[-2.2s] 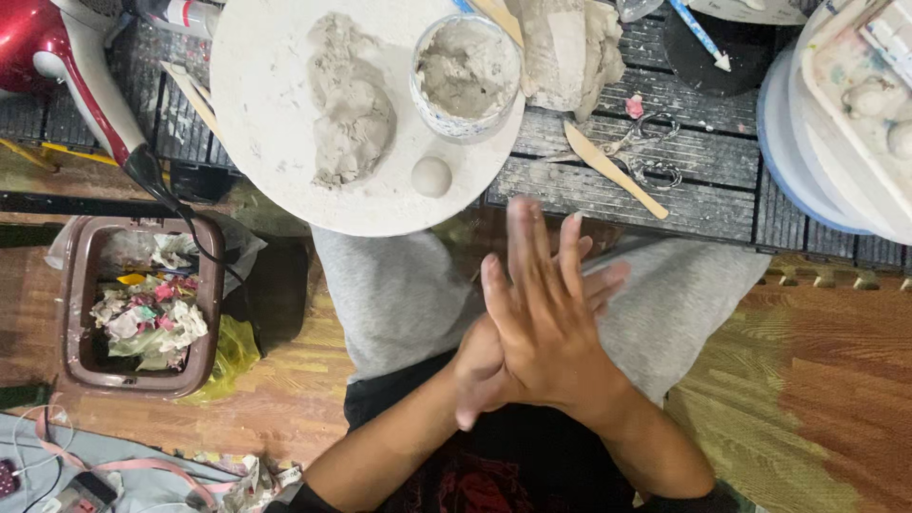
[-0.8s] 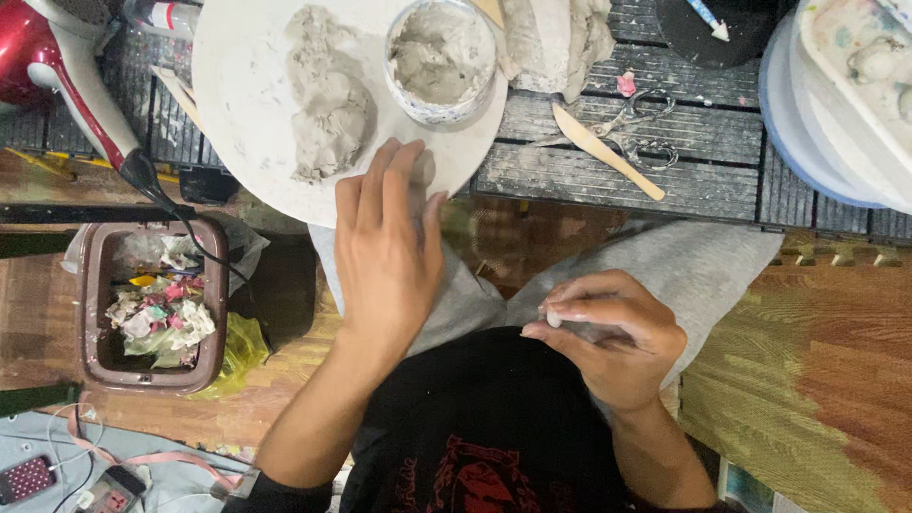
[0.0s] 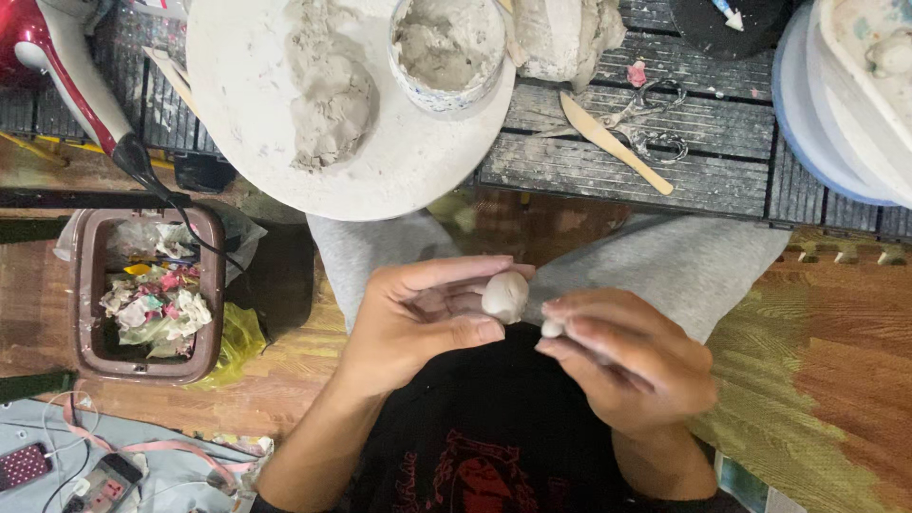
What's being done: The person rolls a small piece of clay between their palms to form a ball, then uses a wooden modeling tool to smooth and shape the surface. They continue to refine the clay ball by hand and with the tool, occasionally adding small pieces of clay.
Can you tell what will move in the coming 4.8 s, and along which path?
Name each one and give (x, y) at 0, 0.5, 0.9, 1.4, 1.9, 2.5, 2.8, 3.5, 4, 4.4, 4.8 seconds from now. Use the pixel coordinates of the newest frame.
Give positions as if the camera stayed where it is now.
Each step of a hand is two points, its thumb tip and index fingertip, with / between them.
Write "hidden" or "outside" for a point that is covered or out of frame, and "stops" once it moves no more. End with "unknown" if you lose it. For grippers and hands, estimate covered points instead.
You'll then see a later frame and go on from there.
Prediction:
small clay pellet: (551, 328) (544, 353) (548, 370) (556, 375) (558, 382) (556, 369) (564, 374) (558, 385) (548, 370) (528, 339) (536, 357)
large smooth clay ball: (504, 296) (520, 335) (523, 349) (529, 357) (531, 361) (537, 343) (543, 351) (534, 362) (532, 351) (526, 318) (536, 332)
left hand: (493, 331)/(505, 256) (493, 369)/(513, 297) (499, 367)/(513, 316) (502, 374)/(517, 321) (503, 381)/(523, 327) (519, 363)/(548, 310) (515, 380)/(546, 321) (508, 388)/(533, 328) (507, 371)/(536, 320) (511, 335)/(532, 286) (524, 358)/(539, 293)
right hand: (540, 340)/(566, 323) (530, 370)/(557, 357) (532, 390)/(559, 380) (541, 395)/(575, 384) (550, 396)/(595, 383) (530, 383)/(562, 365) (540, 390)/(572, 368) (532, 390)/(565, 382) (532, 392)/(619, 360) (533, 409)/(557, 351) (520, 429)/(540, 359)

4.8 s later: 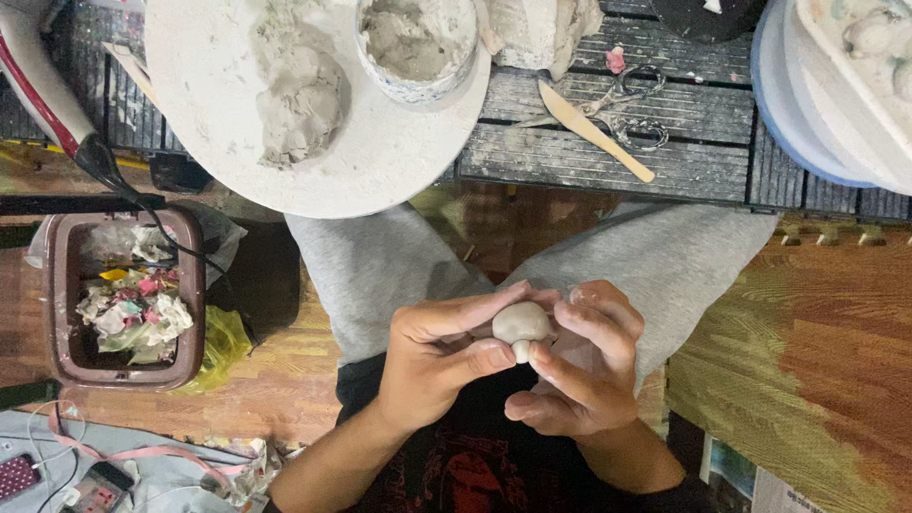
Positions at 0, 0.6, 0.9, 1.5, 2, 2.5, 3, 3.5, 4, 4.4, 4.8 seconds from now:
small clay pellet: (522, 351) (531, 346) (529, 348) (517, 372) (525, 389) (526, 385) (504, 337) (511, 385) (506, 397) (505, 423) (510, 446)
large smooth clay ball: (522, 325) (521, 326) (519, 327) (522, 347) (526, 358) (526, 359) (501, 318) (510, 368) (494, 374) (494, 397) (501, 419)
wooden modeling knife: (594, 134) (594, 134) (594, 134) (594, 134) (594, 134) (594, 134) (597, 132) (597, 133) (664, 160) (690, 410) (671, 410)
left hand: (509, 351)/(523, 286) (502, 343)/(520, 294) (502, 346)/(517, 292) (504, 360)/(531, 310) (512, 385)/(536, 325) (509, 381)/(534, 321) (523, 362)/(521, 293) (541, 405)/(527, 335) (524, 436)/(506, 348) (518, 461)/(515, 361) (521, 484)/(519, 382)
right hand: (507, 423)/(526, 352) (518, 367)/(535, 348) (520, 362)/(540, 350) (518, 391)/(539, 374) (531, 425)/(558, 374) (533, 435)/(559, 343) (604, 164)/(621, 142) (611, 167)/(623, 153) (668, 169)/(688, 162) (709, 420)/(694, 402) (724, 419)/(685, 401)

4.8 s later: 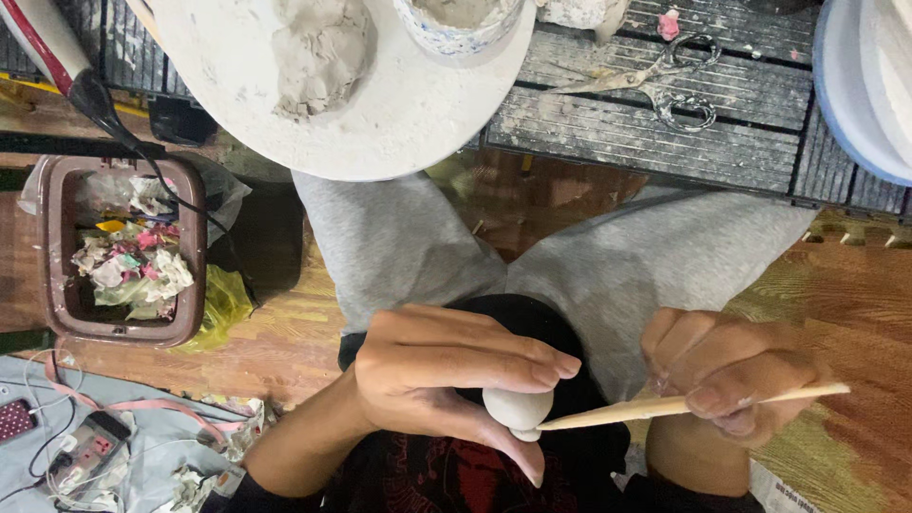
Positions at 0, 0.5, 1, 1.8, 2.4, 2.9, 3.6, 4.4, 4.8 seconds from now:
small clay pellet: (526, 433) (534, 449) (520, 446) (502, 390) (543, 355) (528, 362) (536, 376) (557, 394) (545, 383)
large smooth clay ball: (517, 405) (530, 416) (520, 418) (528, 372) (566, 346) (559, 352) (560, 364) (580, 378) (571, 368)
wooden modeling knife: (693, 406) (679, 408) (704, 421) (728, 406) (640, 329) (635, 342) (630, 349) (645, 361) (638, 350)
left hand: (533, 471)/(540, 369) (531, 498)/(554, 384) (505, 485)/(542, 399) (483, 415)/(521, 335) (536, 366)/(546, 327) (527, 385)/(528, 338) (551, 399)/(543, 354) (552, 418)/(541, 347) (545, 401)/(569, 317)
right hand: (745, 419)/(705, 397) (715, 414)/(696, 404) (754, 437)/(730, 409) (737, 437)/(713, 427) (549, 385)/(606, 365) (555, 387)/(617, 377) (555, 399)/(607, 387) (594, 412)/(625, 401) (580, 398)/(616, 383)

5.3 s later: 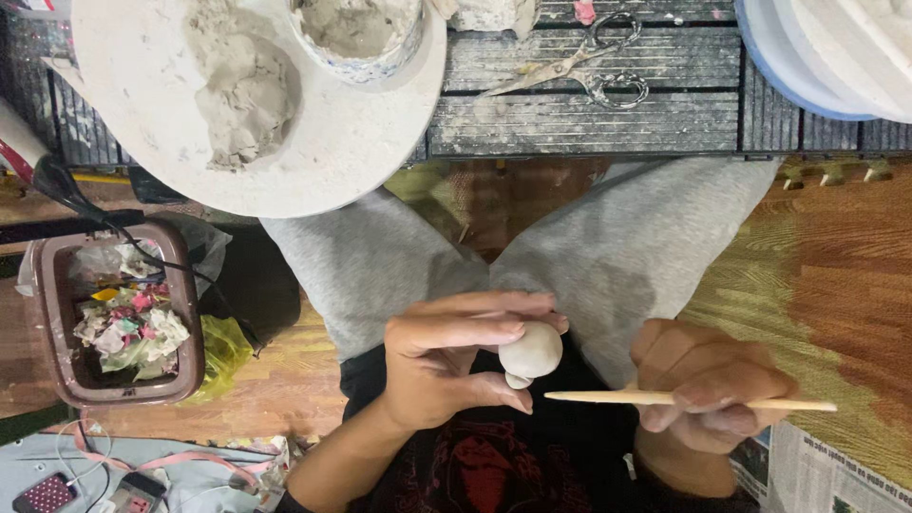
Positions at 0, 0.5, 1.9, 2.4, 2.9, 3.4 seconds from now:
small clay pellet: (517, 380) (514, 386) (539, 387) (541, 407) (551, 425) (553, 431)
large smooth clay ball: (530, 349) (528, 356) (533, 358) (539, 377) (546, 397) (548, 406)
wooden modeling knife: (690, 400) (671, 402) (711, 398) (712, 403) (770, 428) (743, 434)
left hand: (515, 411)/(515, 329) (514, 415)/(515, 337) (548, 420)/(533, 330) (556, 442)/(548, 354) (561, 456)/(553, 373) (563, 466)/(560, 380)
right hand: (752, 432)/(688, 401) (716, 432)/(664, 394) (762, 428)/(715, 396) (767, 430)/(710, 397) (859, 471)/(771, 436) (796, 479)/(729, 438)

